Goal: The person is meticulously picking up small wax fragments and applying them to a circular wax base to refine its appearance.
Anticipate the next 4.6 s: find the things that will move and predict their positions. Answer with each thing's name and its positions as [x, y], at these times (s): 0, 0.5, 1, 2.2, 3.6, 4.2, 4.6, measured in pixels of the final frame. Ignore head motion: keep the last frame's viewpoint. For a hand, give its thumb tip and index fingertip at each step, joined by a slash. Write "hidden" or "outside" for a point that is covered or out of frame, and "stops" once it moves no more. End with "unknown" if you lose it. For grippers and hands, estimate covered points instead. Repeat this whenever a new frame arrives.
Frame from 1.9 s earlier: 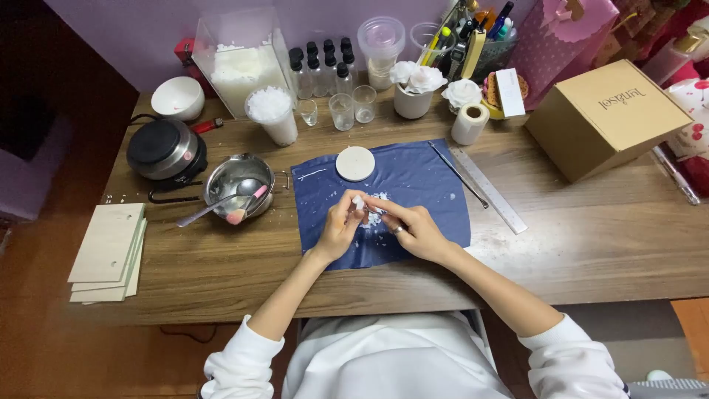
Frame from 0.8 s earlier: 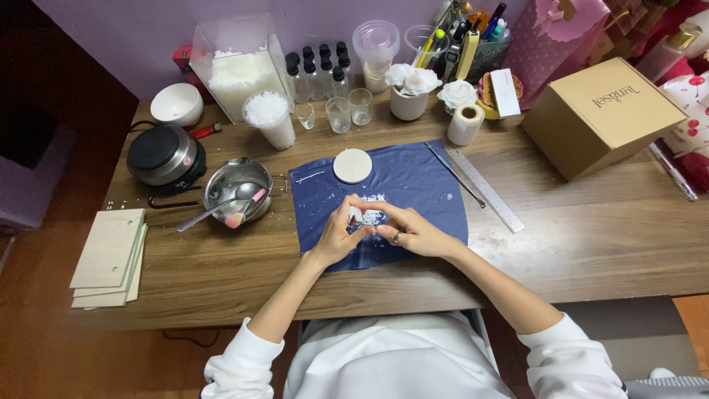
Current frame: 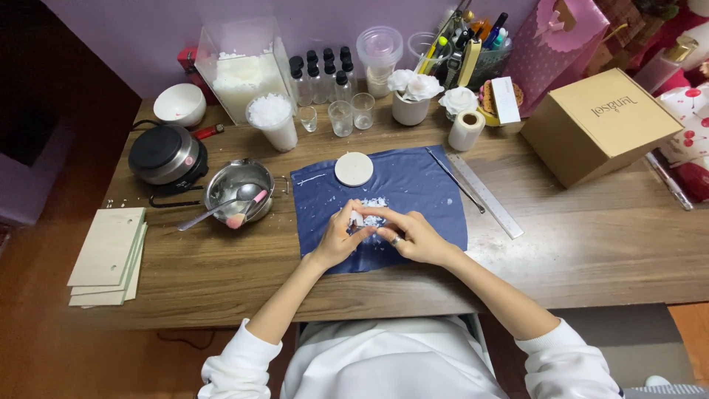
right hand: [380, 230]/[360, 210] [380, 228]/[360, 213] [379, 227]/[362, 213] [382, 222]/[364, 210] [377, 225]/[382, 241] stops

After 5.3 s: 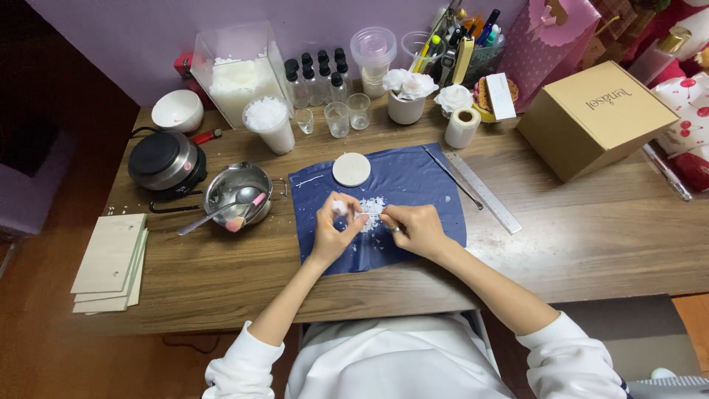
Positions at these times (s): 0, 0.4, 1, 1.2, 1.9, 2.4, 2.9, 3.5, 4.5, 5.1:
small white wax piece: [339, 207] [333, 203] [357, 215] [356, 219] [357, 222] [357, 226] [356, 225] [357, 219] [359, 210] [358, 213]
thin metal carving tool: [399, 214] [409, 216] [403, 226] [404, 226] [405, 223] [406, 222] [406, 219] [400, 223] [383, 214] [398, 215]
left hand: [369, 214]/[352, 215] [359, 204]/[349, 208] [376, 225]/[361, 223] [376, 226]/[360, 226] [377, 223]/[362, 231] [378, 225]/[359, 236] [377, 225]/[358, 242] [377, 216]/[365, 232] [364, 211]/[373, 205] [367, 215]/[377, 202]
right hand: [383, 215]/[389, 227] [388, 215]/[397, 226] [381, 223]/[389, 235] [383, 228]/[387, 236] [397, 224]/[371, 217] [394, 225]/[373, 222] [394, 222]/[375, 220] [394, 224]/[373, 217] [384, 214]/[390, 225] [397, 216]/[390, 220]

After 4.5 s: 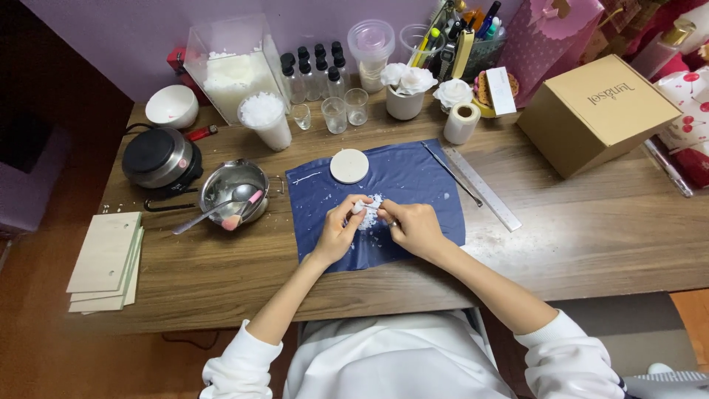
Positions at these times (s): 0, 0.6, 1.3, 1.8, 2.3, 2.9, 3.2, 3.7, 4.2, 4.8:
thin metal carving tool: [382, 211] [397, 212] [410, 209] [410, 210] [410, 210] [402, 213] [403, 214] [399, 220] stops
left hand: [363, 207]/[372, 202] [366, 212]/[376, 199] [365, 214]/[373, 189] [362, 210]/[368, 200] [354, 206]/[352, 196] [350, 195]/[363, 189] [364, 206]/[370, 206] [371, 220]/[367, 210] [373, 219]/[361, 216] [373, 219]/[361, 218]

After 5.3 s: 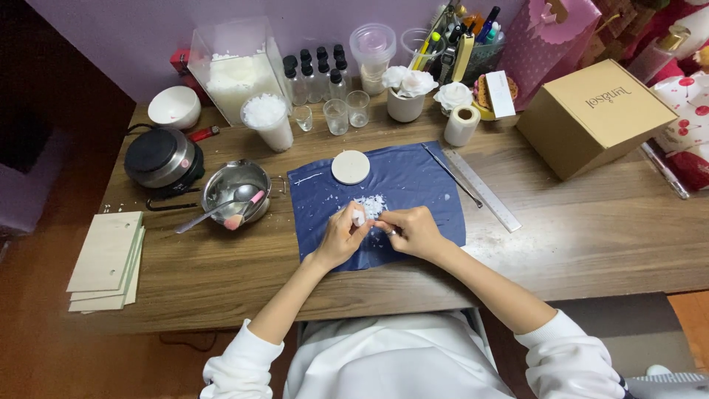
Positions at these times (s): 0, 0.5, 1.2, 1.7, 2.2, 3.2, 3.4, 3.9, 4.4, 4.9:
small white wax piece: [359, 216] [360, 214] [360, 214] [359, 214] [364, 218] [329, 199] [324, 204] stops
left hand: [374, 218]/[359, 223] [375, 218]/[360, 219] [372, 212]/[363, 236] [368, 213]/[367, 237] [360, 207]/[378, 231] [334, 203]/[328, 196] [330, 204]/[321, 201] [362, 210]/[369, 210] [367, 210]/[376, 210] [373, 213]/[375, 212]
right hand: [378, 220]/[390, 233] [379, 218]/[393, 233] [379, 216]/[392, 229] [384, 223]/[358, 203] [377, 217]/[359, 208] [381, 215]/[369, 208] [379, 216]/[372, 211] [380, 214]/[368, 205] stops

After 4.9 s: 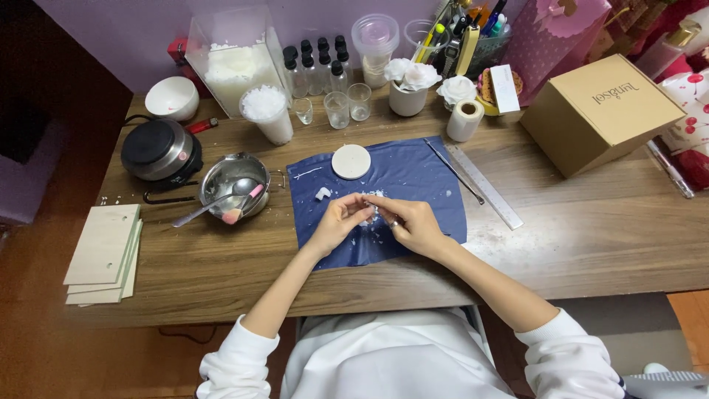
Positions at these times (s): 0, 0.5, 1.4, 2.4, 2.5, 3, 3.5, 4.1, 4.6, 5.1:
thin metal carving tool: hidden [385, 207] [407, 220] [389, 208] [389, 208] [390, 212] [391, 211] [393, 211] [392, 212] [392, 205]
left hand: [375, 209]/[376, 208] [367, 202]/[373, 196] [371, 210]/[373, 204] [362, 198]/[369, 196] [365, 199]/[370, 197] [364, 202]/[370, 206] [361, 202]/[370, 206] [368, 205]/[368, 219] [368, 209]/[365, 215] [367, 203]/[365, 210]
right hand: [382, 209]/[367, 198] [383, 208]/[373, 195] [381, 213]/[377, 220] [384, 207]/[371, 192] [383, 209]/[368, 193] [383, 213]/[366, 199] [382, 212]/[365, 203] [385, 212]/[368, 204] [385, 215]/[368, 208] [389, 206]/[369, 194]

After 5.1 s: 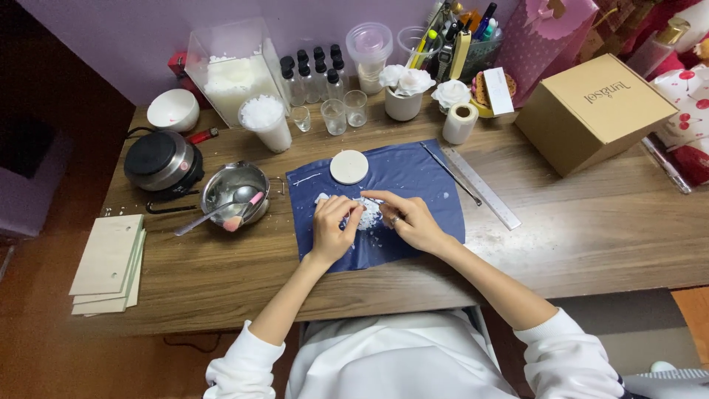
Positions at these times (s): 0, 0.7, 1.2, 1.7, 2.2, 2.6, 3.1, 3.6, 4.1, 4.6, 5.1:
right hand: [385, 209]/[364, 197] [393, 220]/[361, 198] [381, 214]/[363, 203] [379, 214]/[361, 206] [378, 213]/[370, 215] [381, 212]/[370, 213] [384, 205]/[370, 188] [385, 201]/[370, 193] [379, 212]/[364, 201] [378, 215]/[361, 203] [380, 216]/[366, 209]

